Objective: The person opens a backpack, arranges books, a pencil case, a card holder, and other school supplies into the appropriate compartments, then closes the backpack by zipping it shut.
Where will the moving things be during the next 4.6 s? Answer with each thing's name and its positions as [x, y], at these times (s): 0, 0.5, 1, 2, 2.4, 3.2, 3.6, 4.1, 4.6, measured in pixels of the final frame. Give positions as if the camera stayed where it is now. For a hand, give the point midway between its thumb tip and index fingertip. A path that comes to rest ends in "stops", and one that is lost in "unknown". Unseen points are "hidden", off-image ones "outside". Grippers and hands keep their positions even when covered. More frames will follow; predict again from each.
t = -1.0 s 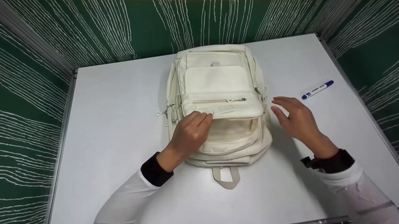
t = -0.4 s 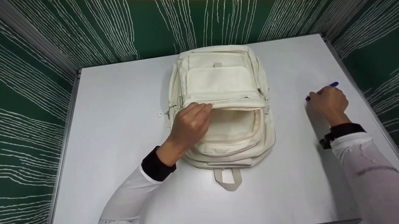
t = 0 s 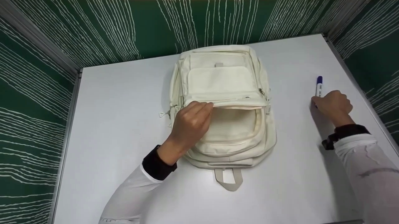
white marker with blue cap: [319, 91] [300, 92] [261, 116] hidden hidden hidden hidden hidden hidden
left hand: [219, 105] [220, 105] [220, 105] [223, 115] [223, 121] [206, 115] [189, 102] [190, 106] [190, 114]
right hand: [326, 102] [308, 102] [283, 117] [245, 116] [241, 132] [238, 136] stops

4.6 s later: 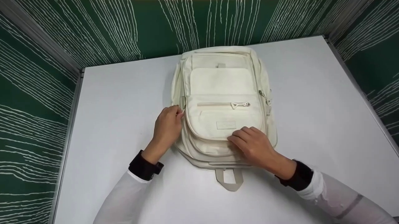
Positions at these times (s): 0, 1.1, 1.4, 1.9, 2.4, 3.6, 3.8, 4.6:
left hand: [191, 114] [213, 149] [225, 151] [237, 151] [232, 149] [217, 140] [217, 141] unknown
right hand: [237, 138] [237, 137] [238, 136] [237, 138] [232, 143] [274, 129] [280, 121] unknown

